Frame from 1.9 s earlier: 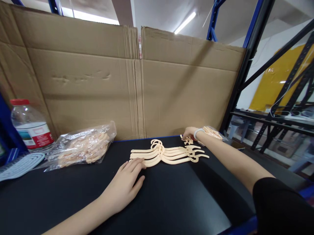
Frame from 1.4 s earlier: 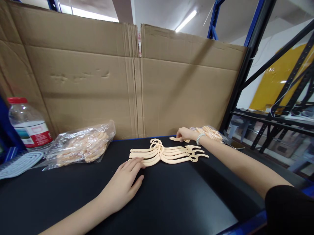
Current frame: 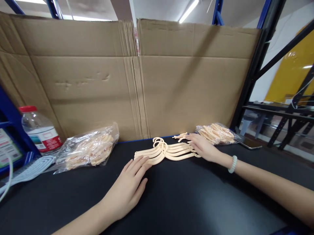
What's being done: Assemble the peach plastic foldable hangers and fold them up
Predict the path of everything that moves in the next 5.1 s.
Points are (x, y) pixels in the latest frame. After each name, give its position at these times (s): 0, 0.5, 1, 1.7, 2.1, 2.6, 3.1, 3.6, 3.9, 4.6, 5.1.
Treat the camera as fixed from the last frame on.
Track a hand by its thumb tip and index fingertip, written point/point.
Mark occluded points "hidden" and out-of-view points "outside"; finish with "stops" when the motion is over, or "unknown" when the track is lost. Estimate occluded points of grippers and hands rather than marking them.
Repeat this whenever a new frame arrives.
peach plastic hanger: (165, 155) (165, 155) (165, 155) (165, 155) (165, 155) (162, 156) (162, 153) (164, 150) (175, 154) (176, 154) (177, 156)
peach hanger end piece: hidden hidden hidden hidden (145, 172) (137, 167) (134, 166) (124, 171) (124, 165) stops
left hand: (144, 179)/(152, 166) (146, 185)/(156, 187) (146, 185)/(157, 188) (150, 177)/(154, 172) (154, 182)/(152, 182) (144, 169)/(142, 172) (143, 166)/(139, 169) (144, 173)/(141, 169) (141, 167)/(138, 169) (138, 169)/(134, 173) (139, 171)/(135, 173)
right hand: (189, 147)/(183, 139) (192, 135)/(189, 136) (190, 137)/(189, 139) (169, 148)/(167, 150) (159, 188)/(156, 195) (173, 171)/(163, 156) (171, 161)/(165, 151) (174, 157)/(175, 158) (180, 157)/(176, 157) (184, 157)/(179, 157) (184, 159)/(180, 159)

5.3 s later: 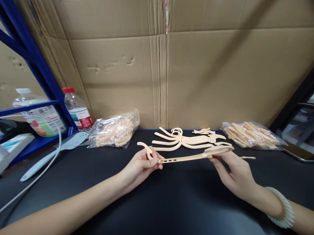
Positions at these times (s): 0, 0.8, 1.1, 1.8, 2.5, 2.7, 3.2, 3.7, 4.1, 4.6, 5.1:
peach plastic hanger: (206, 155) (204, 154) (204, 145) (197, 147) (191, 161) (191, 160) (190, 161) (191, 160) (191, 159) (190, 157) (187, 155)
peach hanger end piece: (149, 151) (144, 152) (144, 154) (147, 163) (144, 157) (144, 157) (143, 156) (143, 156) (143, 159) (138, 163) (138, 164)
left hand: (162, 160)/(156, 161) (163, 159)/(151, 160) (162, 156)/(153, 158) (181, 212)/(191, 201) (177, 212)/(188, 188) (176, 208)/(187, 183) (176, 207)/(183, 177) (175, 200)/(176, 166) (176, 200)/(176, 167) (173, 199)/(173, 168) (177, 204)/(192, 189)
right hand: (213, 158)/(207, 158) (209, 161)/(206, 157) (208, 156)/(205, 148) (205, 158)/(198, 150) (201, 165)/(196, 168) (201, 166)/(196, 166) (218, 172)/(209, 160) (230, 167)/(232, 169) (230, 166)/(233, 168) (228, 166)/(230, 167) (223, 159)/(226, 161)

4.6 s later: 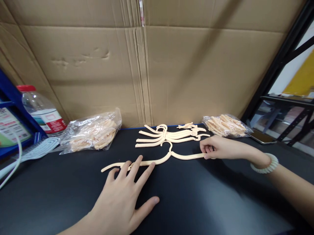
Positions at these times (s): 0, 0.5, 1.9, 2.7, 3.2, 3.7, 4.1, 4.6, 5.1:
peach plastic hanger: (165, 139) (165, 139) (165, 139) (165, 139) (165, 139) (163, 139) (165, 139) (174, 128) (192, 133)
peach hanger end piece: hidden hidden hidden (183, 125) (159, 139) (144, 156) (135, 158) (123, 153) (115, 145)
left hand: (154, 195)/(155, 165) (157, 200)/(171, 182) (158, 200)/(173, 188) (155, 205)/(172, 193) (156, 176)/(157, 160) (155, 167)/(153, 173) (152, 163)/(149, 168) (143, 157)/(142, 159) (135, 152)/(132, 154)
right hand: (205, 156)/(207, 157) (201, 150)/(204, 152) (202, 123)/(199, 125) (181, 124)/(182, 123) (158, 137)/(160, 139) (163, 137)/(161, 137) (181, 141)/(182, 143) (192, 135)/(190, 132) (201, 142)/(197, 139)

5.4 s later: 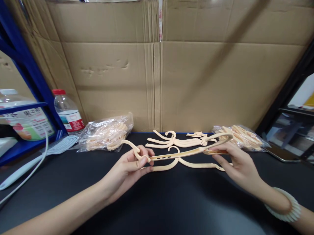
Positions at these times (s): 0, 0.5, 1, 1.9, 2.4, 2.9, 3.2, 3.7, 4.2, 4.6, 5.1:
peach plastic hanger: (203, 149) (202, 153) (201, 157) (195, 151) (189, 141) (194, 136) (181, 150) (179, 159) (179, 158) stops
peach hanger end piece: (136, 149) (139, 151) (138, 153) (134, 153) (130, 154) (137, 143) (131, 170) (129, 168) (131, 168) (132, 163) (134, 162)
left hand: (150, 158)/(145, 159) (153, 161)/(148, 162) (154, 163)/(146, 165) (148, 172)/(141, 165) (145, 159)/(140, 160) (168, 203)/(174, 207) (166, 221)/(184, 203) (169, 221)/(179, 191) (165, 217)/(179, 189) (167, 217)/(179, 187) (167, 219)/(180, 185)
right hand: (214, 154)/(210, 151) (214, 155)/(210, 152) (214, 157)/(210, 156) (214, 159)/(209, 158) (212, 161)/(205, 156) (213, 155)/(208, 152) (204, 166)/(198, 164) (204, 171)/(199, 173) (205, 171)/(200, 170) (204, 170)/(197, 165) (204, 167)/(197, 163)

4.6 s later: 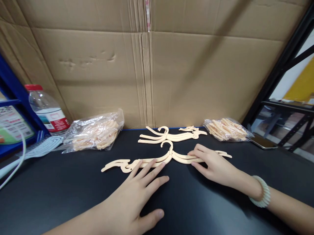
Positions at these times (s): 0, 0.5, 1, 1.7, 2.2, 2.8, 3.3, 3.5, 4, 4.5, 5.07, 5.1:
left hand: (159, 209)/(171, 180) (159, 212)/(171, 179) (157, 212)/(172, 183) (158, 212)/(174, 188) (159, 215)/(175, 188) (159, 212)/(174, 186) (159, 215)/(175, 187) (158, 215)/(175, 188) (157, 214)/(174, 187) (157, 219)/(174, 190) stops
right hand: (195, 162)/(188, 158) (194, 160)/(188, 157) (194, 159)/(187, 153) (195, 170)/(194, 176) (195, 171)/(195, 176) (195, 171)/(196, 177) (195, 171)/(196, 177) (196, 171)/(196, 177) (200, 149)/(200, 152) (200, 129)/(196, 130) (185, 130)/(185, 128) (185, 130)/(185, 127)

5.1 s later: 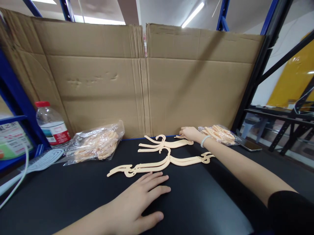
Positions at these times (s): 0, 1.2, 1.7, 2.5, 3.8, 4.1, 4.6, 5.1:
peach plastic hanger: (163, 145) (163, 145) (163, 145) (167, 133) (185, 148) stops
peach hanger end piece: (181, 136) (155, 162) (147, 161) (136, 158) (133, 150) stops
left hand: (159, 219)/(173, 192) (159, 175)/(154, 175) (153, 168)/(149, 175) (149, 163)/(143, 168) (143, 157)/(141, 159) stops
right hand: (181, 138)/(181, 135) (155, 163)/(157, 163) (179, 145)/(176, 145) (182, 141)/(183, 141) (191, 152)/(190, 153) stops

